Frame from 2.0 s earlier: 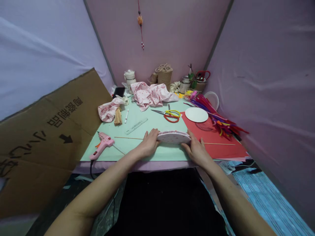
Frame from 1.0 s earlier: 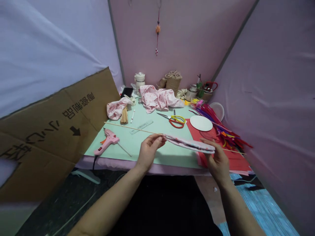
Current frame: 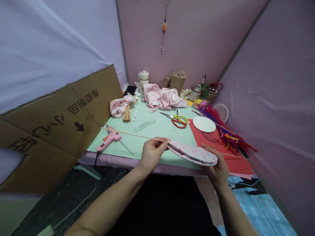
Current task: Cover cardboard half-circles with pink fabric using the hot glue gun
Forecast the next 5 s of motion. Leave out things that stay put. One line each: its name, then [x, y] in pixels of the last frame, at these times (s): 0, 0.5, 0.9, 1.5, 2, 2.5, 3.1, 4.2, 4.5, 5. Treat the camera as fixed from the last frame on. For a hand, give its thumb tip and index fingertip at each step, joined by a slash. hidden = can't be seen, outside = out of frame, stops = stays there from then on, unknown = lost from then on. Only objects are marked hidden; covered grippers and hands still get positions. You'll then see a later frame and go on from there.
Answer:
pink fabric-covered cardboard half-circles on a wooden stick: [192, 154] [190, 152] [185, 141] [178, 139] [175, 139] [175, 139] [175, 138] [180, 140] stops
left hand: [172, 141]/[169, 141] [169, 139]/[169, 144] [163, 135]/[164, 140] [174, 149]/[174, 137] [178, 156]/[170, 135] [178, 157]/[171, 135] [173, 145]/[170, 134] [167, 141]/[172, 136] stops
right hand: [202, 157]/[204, 149] [205, 155]/[204, 148] [200, 149]/[201, 141] [185, 142]/[186, 131] [176, 150]/[179, 135] [176, 151]/[179, 134] [176, 145]/[177, 136] [189, 146]/[189, 140] stops

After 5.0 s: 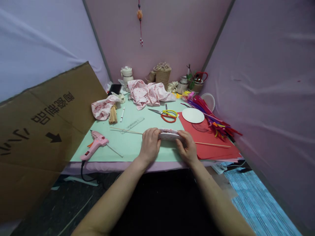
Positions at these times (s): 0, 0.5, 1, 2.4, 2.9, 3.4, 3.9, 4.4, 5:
pink fabric-covered cardboard half-circles on a wooden stick: [169, 135] [169, 138] [167, 137] [166, 136] [166, 134] [166, 133] [166, 129] [164, 129] [165, 133]
left hand: [159, 138]/[162, 133] [160, 136]/[164, 136] [157, 137]/[163, 138] [159, 139]/[162, 142] [158, 140]/[160, 145] [157, 141]/[159, 147] [159, 134]/[161, 135] [154, 130]/[153, 121] [150, 135]/[151, 136]
right hand: [178, 140]/[177, 132] [176, 137]/[172, 135] [173, 138]/[169, 137] [173, 134]/[172, 132] [172, 130]/[173, 130] [170, 127]/[173, 126] [171, 123]/[170, 121] [172, 132]/[171, 134] [175, 139]/[172, 138]

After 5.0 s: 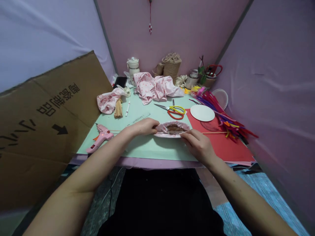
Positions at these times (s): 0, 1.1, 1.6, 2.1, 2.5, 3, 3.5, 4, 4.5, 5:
pink fabric-covered cardboard half-circles on a wooden stick: [172, 130] [176, 133] [177, 133] [176, 135] [175, 136] [175, 135] [175, 133] [173, 135] [173, 131] [174, 131]
left hand: [155, 131]/[157, 132] [163, 134]/[162, 135] [165, 133]/[162, 135] [165, 132]/[162, 134] [165, 133]/[161, 134] [166, 131]/[161, 131] [168, 130]/[165, 131] [163, 132]/[163, 130] [161, 129]/[159, 125] [150, 112]/[151, 113]
right hand: [183, 137]/[180, 136] [188, 143]/[183, 140] [189, 146]/[183, 144] [187, 153]/[181, 150] [184, 156]/[179, 152] [185, 157]/[179, 152] [184, 156]/[179, 151] [187, 154]/[182, 150] [188, 147]/[183, 144] [192, 134]/[188, 133]

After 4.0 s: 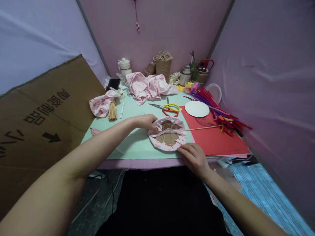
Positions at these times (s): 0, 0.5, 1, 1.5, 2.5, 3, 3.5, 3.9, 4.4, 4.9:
pink fabric-covered cardboard half-circles on a wooden stick: [168, 133] [167, 129] [168, 130] [166, 127] [167, 125] [166, 126] [152, 128] [151, 127] [150, 127] [151, 132]
pink hot glue gun: [95, 132] [95, 132] [95, 132] [95, 132] [98, 136] [92, 135] [99, 121] [104, 119] [110, 121] [125, 130]
left hand: [157, 132]/[158, 129] [156, 128]/[153, 125] [143, 113]/[144, 113] [146, 128]/[144, 133] [96, 147]/[88, 142] [94, 145]/[88, 140] [106, 131]/[107, 131] [113, 127]/[114, 128] [123, 127]/[122, 133] [133, 135]/[136, 138]
right hand: [182, 151]/[177, 148] [182, 144]/[178, 142] [185, 131]/[181, 130] [184, 128]/[182, 128] [184, 125]/[179, 120] [182, 123]/[179, 122] [167, 126]/[163, 125] [168, 134]/[160, 127] [170, 129]/[164, 121] [165, 133]/[162, 128]

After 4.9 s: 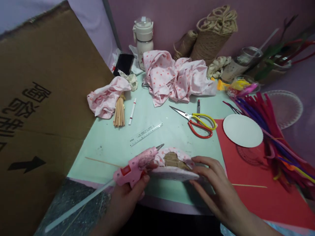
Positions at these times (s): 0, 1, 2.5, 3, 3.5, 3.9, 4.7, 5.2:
pink fabric-covered cardboard half-circles on a wooden stick: [172, 166] [176, 182] [175, 169] [176, 169] [176, 169] [176, 170] [183, 172] [186, 171]
pink hot glue gun: [136, 168] hidden [127, 186] [109, 154] [128, 151] [113, 135] [111, 138] [111, 138]
right hand: [195, 177]/[192, 169] [185, 153]/[189, 159] [192, 150]/[192, 156] [194, 184]/[206, 163] [192, 182]/[204, 168] [192, 184]/[201, 175] [195, 185]/[207, 174] [193, 199]/[189, 190]

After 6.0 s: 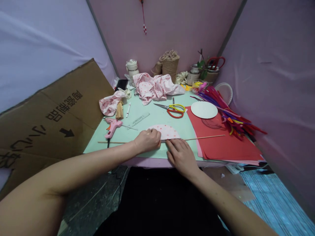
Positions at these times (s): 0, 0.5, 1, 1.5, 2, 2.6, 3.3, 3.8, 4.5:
pink fabric-covered cardboard half-circles on a wooden stick: [164, 133] [164, 133] [162, 133] [154, 134] [155, 133] [154, 133] stops
left hand: [158, 138]/[156, 136] [158, 139]/[155, 137] [157, 142]/[153, 135] [151, 142]/[145, 130] [151, 147]/[152, 141] [154, 153]/[157, 144] [154, 154]/[158, 146] [154, 155]/[157, 146] [156, 157]/[157, 146]
right hand: [169, 150]/[165, 141] [169, 150]/[165, 141] [169, 151]/[165, 143] [161, 140]/[158, 134] [161, 137]/[160, 138] [159, 137]/[159, 138] [158, 138]/[156, 135] stops

